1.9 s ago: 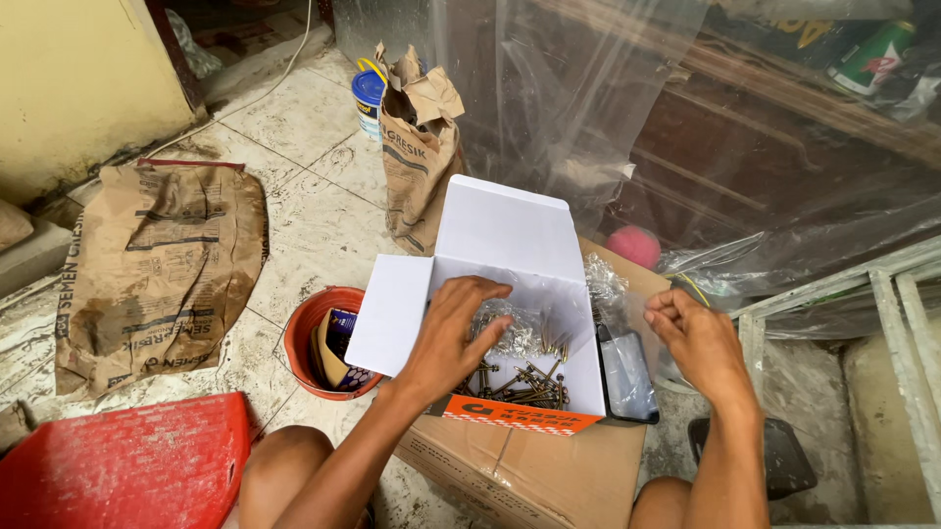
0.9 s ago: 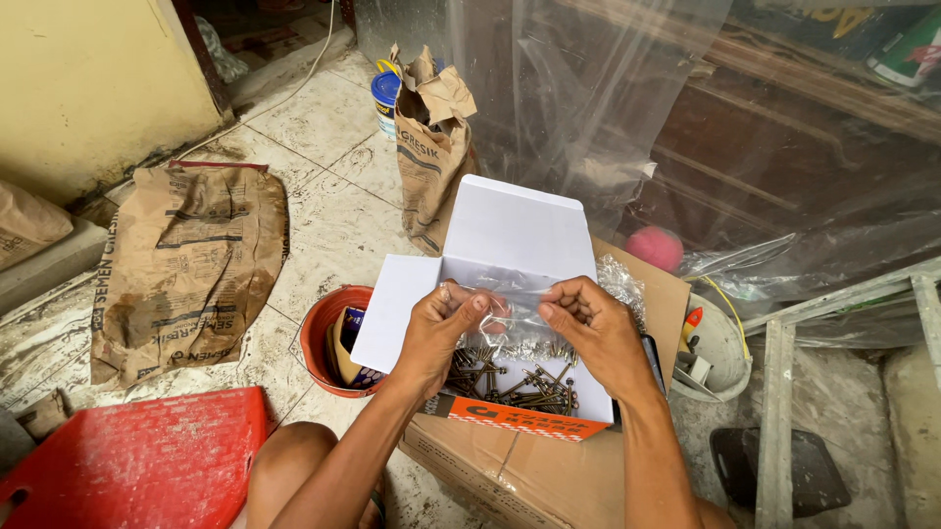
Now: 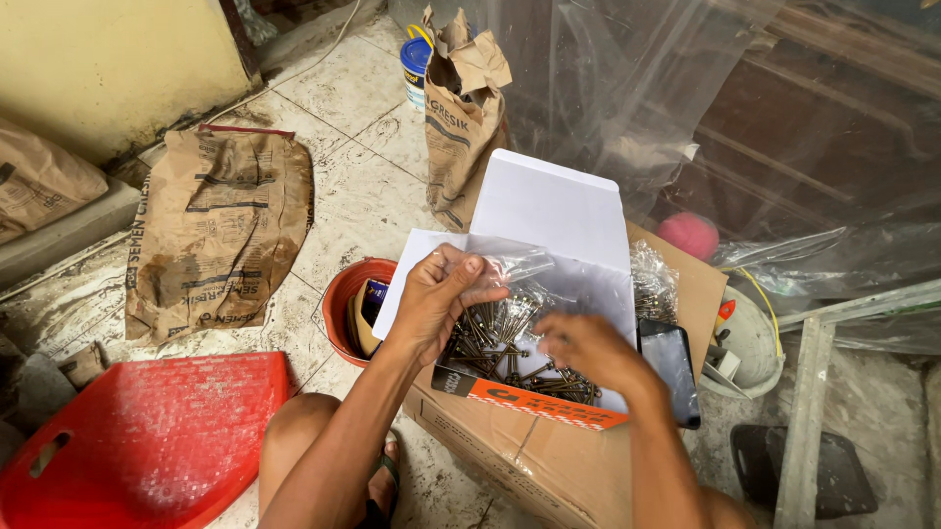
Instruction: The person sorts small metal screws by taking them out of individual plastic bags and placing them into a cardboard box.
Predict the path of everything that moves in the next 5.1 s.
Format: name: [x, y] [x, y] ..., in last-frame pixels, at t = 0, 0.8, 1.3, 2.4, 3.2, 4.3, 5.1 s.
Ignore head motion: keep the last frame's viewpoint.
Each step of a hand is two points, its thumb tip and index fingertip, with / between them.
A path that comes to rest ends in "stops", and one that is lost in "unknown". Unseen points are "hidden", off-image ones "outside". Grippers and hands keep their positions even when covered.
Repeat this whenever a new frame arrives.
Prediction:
small clear plastic bag: [507, 270] [510, 285] [522, 289] [547, 295] [526, 293] stops
long brass screw: hidden [554, 300] [606, 282] [566, 313] [501, 308] [487, 301] [489, 298]
left hand: [477, 260]/[477, 269] [494, 275]/[494, 282] [498, 277]/[498, 284] [543, 329]/[556, 294] [518, 303]/[530, 279] [494, 281]/[527, 272] [480, 264]/[532, 267]
right hand: [547, 345]/[537, 337] [560, 312]/[556, 301] [642, 287]/[650, 268] [599, 290]/[594, 281] [624, 285]/[610, 273] [545, 382]/[537, 375] [604, 309]/[592, 295]

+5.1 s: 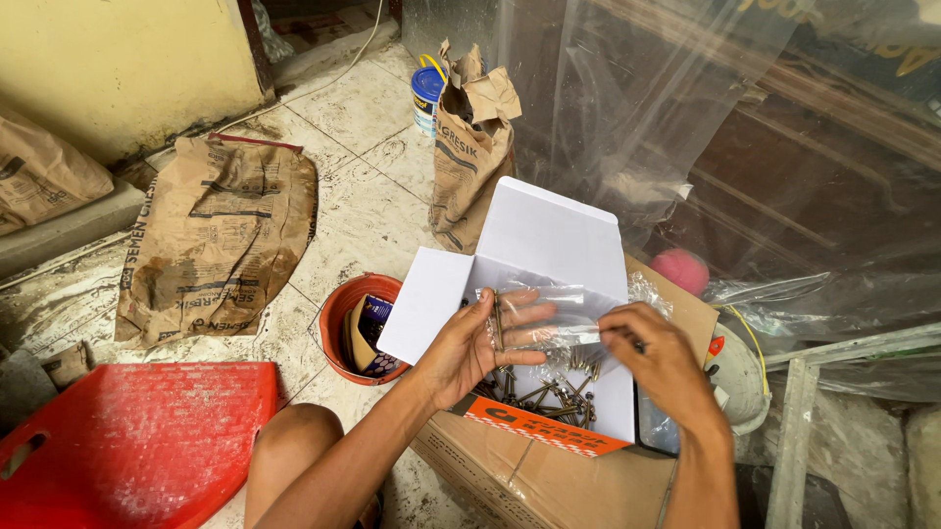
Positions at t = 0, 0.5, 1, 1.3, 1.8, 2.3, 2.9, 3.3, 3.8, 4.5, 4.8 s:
small clear plastic bag: [540, 320] [555, 321] [563, 339] [567, 339] [533, 313] [557, 317] [560, 319] [563, 323] [562, 346] [541, 321] [563, 330]
long brass screw: [497, 322] [509, 324] [530, 345] [529, 348] hidden hidden hidden hidden hidden hidden hidden
long brass screw: [617, 332] [644, 318] [603, 351] [565, 344] hidden hidden hidden hidden hidden hidden hidden
long brass screw: hidden hidden hidden hidden hidden hidden [666, 305] [651, 314] [591, 353] hidden hidden
left hand: [491, 288]/[539, 295] [504, 294]/[548, 297] [532, 325]/[570, 321] [536, 333]/[566, 319] [505, 314]/[535, 286] [525, 329]/[547, 311] [528, 325]/[554, 309] [531, 332]/[536, 344] [541, 348]/[572, 322] [516, 329]/[546, 296] [534, 342]/[556, 324]
right hand: [606, 339]/[594, 325] [671, 323]/[676, 311] [624, 322]/[647, 318] [630, 313]/[600, 323] [552, 395]/[541, 386] [548, 400]/[547, 397] [685, 321]/[678, 307] [673, 322]/[707, 308] [614, 330]/[632, 322] [579, 369]/[571, 364] [549, 401]/[559, 394]

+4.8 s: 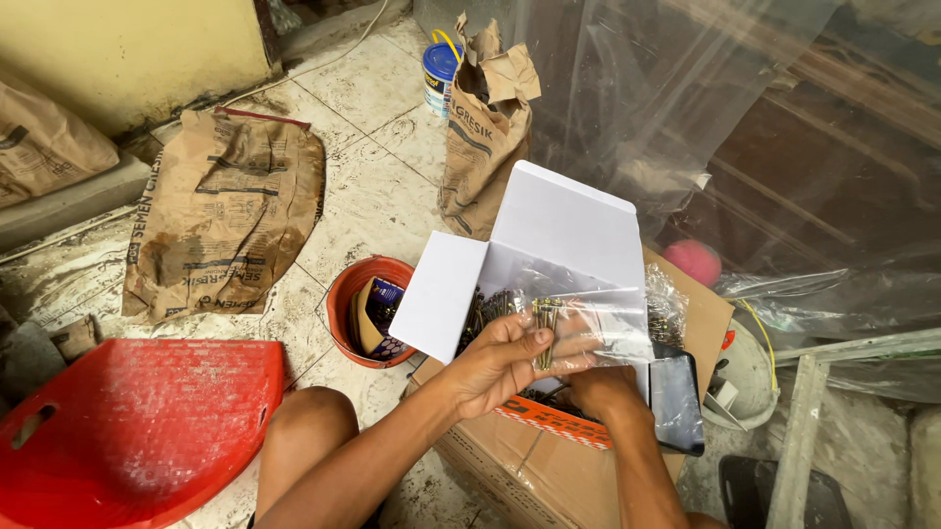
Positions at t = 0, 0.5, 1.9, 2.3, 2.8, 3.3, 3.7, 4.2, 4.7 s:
small clear plastic bag: [585, 326] [580, 319] [577, 322] [597, 349] [587, 351] [589, 339] [588, 346] [579, 315] [576, 318]
long brass screw: hidden hidden [651, 318] [635, 350] [593, 358] [589, 347] [574, 352] hidden hidden
left hand: [555, 337]/[578, 319] [546, 326]/[570, 302] [546, 322]/[568, 301] [562, 352]/[576, 339] [560, 351]/[593, 327] [553, 343]/[587, 315] [564, 352]/[588, 332] [544, 322]/[565, 285] [543, 322]/[565, 288]
right hand: [561, 394]/[571, 387] [576, 350]/[575, 320] [672, 317]/[709, 283] [647, 326]/[689, 292] [671, 318]/[697, 298] [616, 350]/[622, 313] [604, 356]/[598, 324] [595, 377]/[589, 364] [569, 386]/[570, 387]

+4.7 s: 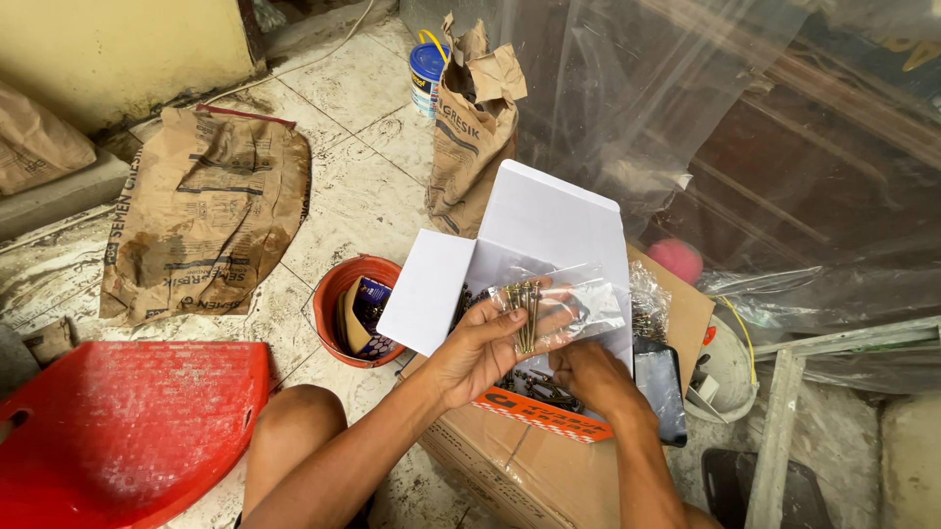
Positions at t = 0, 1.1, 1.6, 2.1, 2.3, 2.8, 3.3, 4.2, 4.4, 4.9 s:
small clear plastic bag: [562, 310] [577, 339] [557, 311] [643, 312] [641, 332] [631, 348] [567, 342] [569, 349] stops
small clear plastic bag: hidden hidden hidden hidden hidden hidden hidden [661, 400] [661, 400] [683, 367]
long brass screw: hidden [590, 347] [541, 318] hidden hidden hidden hidden hidden hidden hidden
left hand: [529, 314]/[550, 281] [550, 341]/[578, 315] [527, 317]/[549, 284] [555, 347]/[583, 314] [564, 355]/[587, 349] [546, 301]/[553, 303] [540, 316]/[545, 305] [547, 335]/[555, 307] [541, 319]/[546, 301] [552, 321]/[556, 304]
right hand: [555, 379]/[556, 380] [613, 325]/[608, 315] [611, 326]/[621, 282] [652, 326]/[654, 285] [673, 338]/[671, 298] [645, 347]/[637, 302] [577, 337]/[571, 327] [662, 389]/[678, 369] [665, 386]/[681, 367] [692, 366]/[688, 364]

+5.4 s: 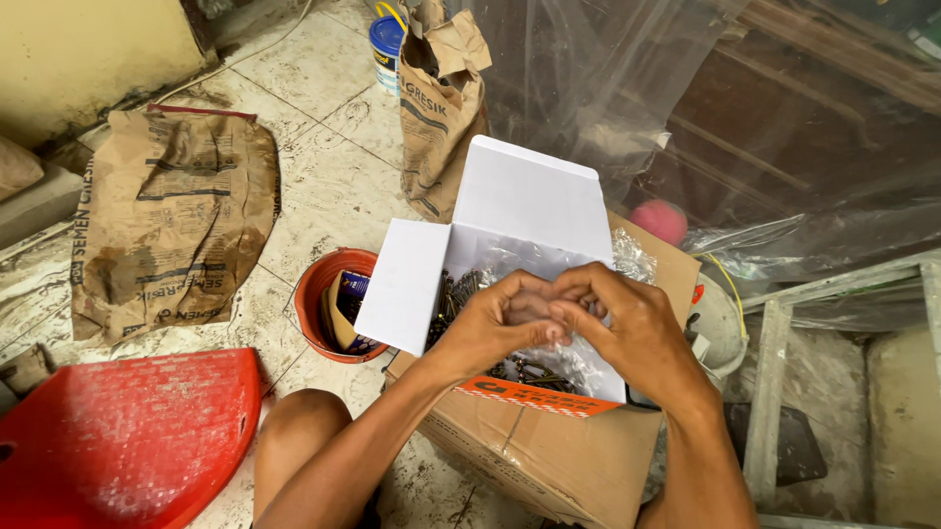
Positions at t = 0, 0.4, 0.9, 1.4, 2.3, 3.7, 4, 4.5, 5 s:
small clear plastic bag: [541, 312] [537, 278] [500, 252] [510, 272] [510, 271] [521, 278] [521, 277] [519, 274] [530, 285]
long brass screw: hidden hidden hidden hidden [550, 310] [624, 280] [627, 283] [580, 280] [568, 297]
left hand: [561, 336]/[561, 302] [506, 269]/[500, 268] [470, 240]/[466, 242] [495, 262]/[489, 261] [492, 261]/[489, 265] [514, 290]/[507, 264] [513, 288]/[499, 268] [514, 282]/[503, 272] [528, 294]/[518, 286]
right hand: [557, 310]/[552, 286] [581, 286]/[585, 268] [481, 354]/[466, 329] [491, 352]/[496, 343] [534, 324]/[533, 316] [647, 271]/[675, 265] [651, 276]/[684, 269] [594, 268]/[622, 262] [594, 268]/[598, 271]

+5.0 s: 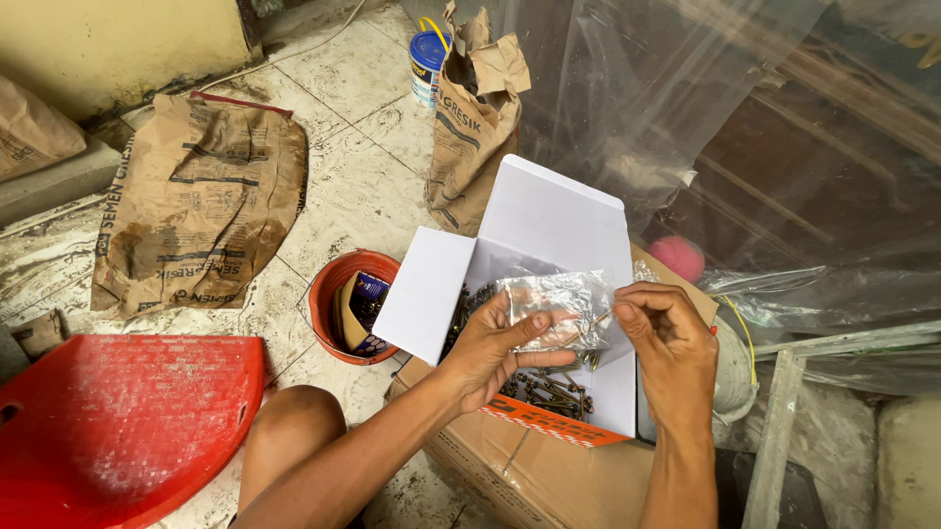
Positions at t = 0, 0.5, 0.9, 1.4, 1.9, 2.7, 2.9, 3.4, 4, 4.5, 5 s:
small clear plastic bag: [554, 310] [554, 305] [560, 304] [547, 283] [562, 304] [551, 308] [556, 317] [557, 319] [558, 326] [575, 340] [549, 325]
long brass screw: [591, 326] [560, 318] [550, 336] [513, 310] [518, 323] hidden hidden hidden hidden [538, 351] [528, 334]
long brass screw: hidden hidden hidden hidden hidden [617, 330] [661, 309] [647, 307] [595, 329] [580, 354] [533, 337]
left hand: [553, 318]/[541, 309] [544, 319]/[558, 287] [550, 324]/[571, 315] [535, 306]/[545, 295] [540, 305]/[544, 304] [530, 307]/[540, 284] [541, 320]/[544, 300] [543, 321]/[545, 301] [544, 315]/[553, 303] [557, 337]/[575, 326] [533, 324]/[566, 302]
right hand: [621, 300]/[624, 303] [596, 326]/[596, 285] [619, 311]/[625, 294] [579, 378]/[578, 374] [543, 400]/[546, 402] [596, 340]/[600, 305] [681, 305]/[705, 287] [664, 308]/[695, 294] [614, 315]/[618, 307] [619, 319]/[621, 304] [562, 383]/[567, 389]

